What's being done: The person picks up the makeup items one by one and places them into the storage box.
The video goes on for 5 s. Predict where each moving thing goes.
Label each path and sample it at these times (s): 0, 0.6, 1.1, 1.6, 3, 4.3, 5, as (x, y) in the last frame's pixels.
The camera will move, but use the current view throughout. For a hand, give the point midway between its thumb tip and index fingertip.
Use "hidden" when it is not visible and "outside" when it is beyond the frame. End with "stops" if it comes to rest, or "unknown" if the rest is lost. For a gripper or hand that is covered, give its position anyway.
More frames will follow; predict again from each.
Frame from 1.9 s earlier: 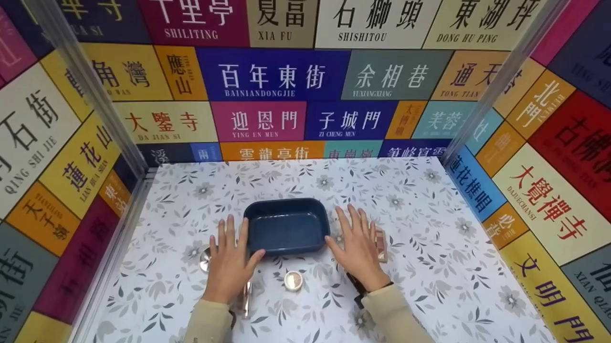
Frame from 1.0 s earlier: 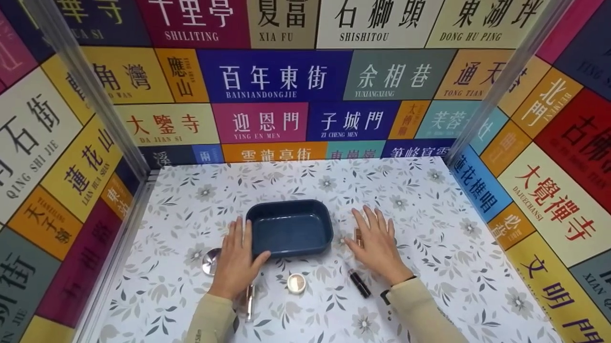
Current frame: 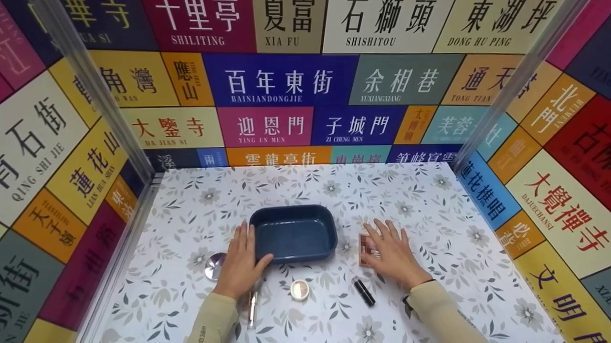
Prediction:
square eyeshadow palette: (371, 251) (371, 251) (371, 251) (371, 248) (367, 245) (359, 237) (353, 232)
right hand: (369, 234) (370, 241) (371, 245) (370, 246) (367, 243) (361, 236) (356, 230)

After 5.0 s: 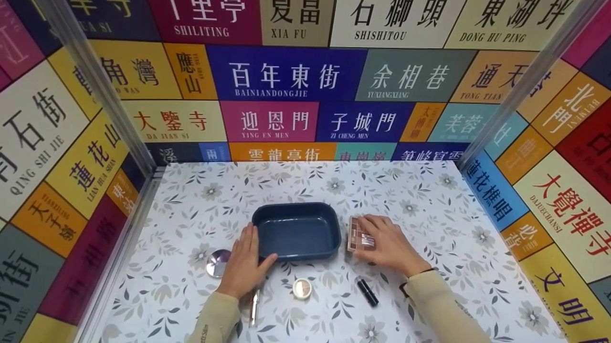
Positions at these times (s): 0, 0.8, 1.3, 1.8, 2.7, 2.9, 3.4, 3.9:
square eyeshadow palette: (362, 235) (357, 230) (350, 224) (342, 221) (324, 220) (322, 222) (316, 223) (313, 224)
right hand: (361, 230) (357, 224) (349, 220) (341, 216) (323, 215) (320, 218) (314, 220) (311, 221)

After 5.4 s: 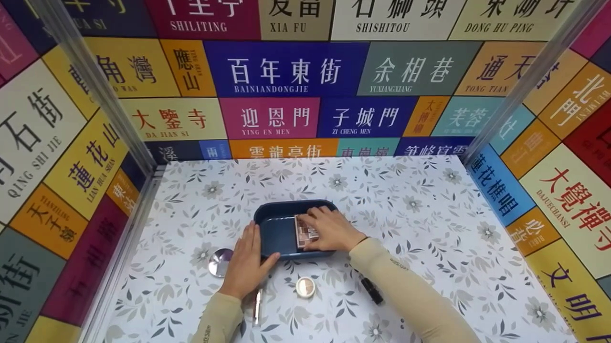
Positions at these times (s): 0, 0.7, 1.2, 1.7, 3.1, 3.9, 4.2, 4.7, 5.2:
right hand: (307, 228) (306, 231) (306, 232) (306, 232) (305, 221) (313, 216) (315, 214) (318, 216) (324, 222)

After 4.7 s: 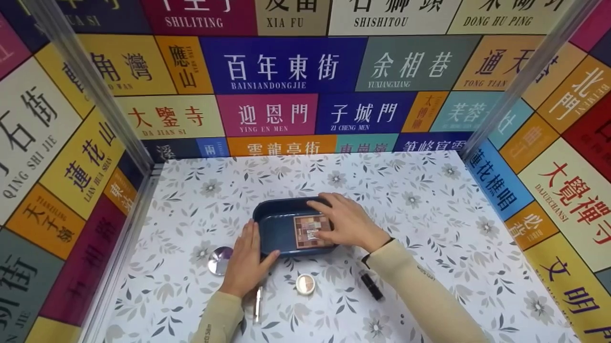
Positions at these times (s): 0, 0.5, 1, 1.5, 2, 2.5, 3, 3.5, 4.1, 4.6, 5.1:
right hand: (317, 213) (323, 218) (334, 222) (346, 229) (354, 237) (360, 250) (362, 259) (365, 272) (374, 280) (375, 276) (374, 270)

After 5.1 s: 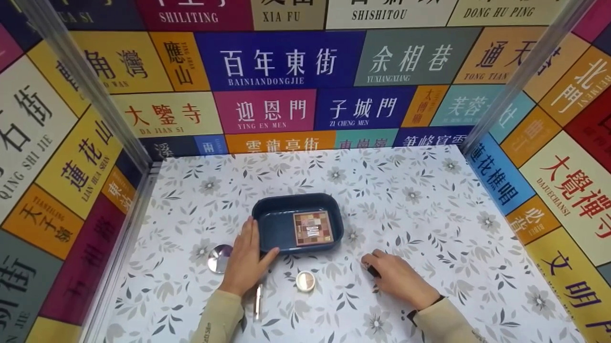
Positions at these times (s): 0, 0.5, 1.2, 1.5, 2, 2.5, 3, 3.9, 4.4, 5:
black lipstick tube: (374, 272) (369, 259) (355, 234) (345, 223) (329, 218) (316, 222) (314, 226) (314, 231) (314, 235) hidden
right hand: (375, 266) (368, 251) (353, 228) (344, 219) (329, 214) (319, 216) (319, 223) (321, 231) (323, 235) (322, 237)

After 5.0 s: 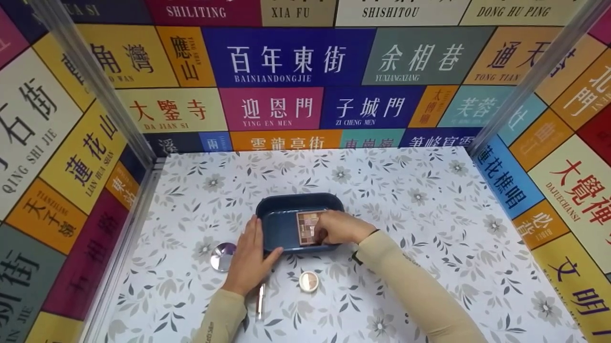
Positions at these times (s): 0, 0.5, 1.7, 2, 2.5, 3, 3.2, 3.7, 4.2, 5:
right hand: (326, 237) (328, 236) (325, 217) (328, 217) (335, 228) (329, 246) (327, 253) (319, 268) (315, 279) (312, 281)

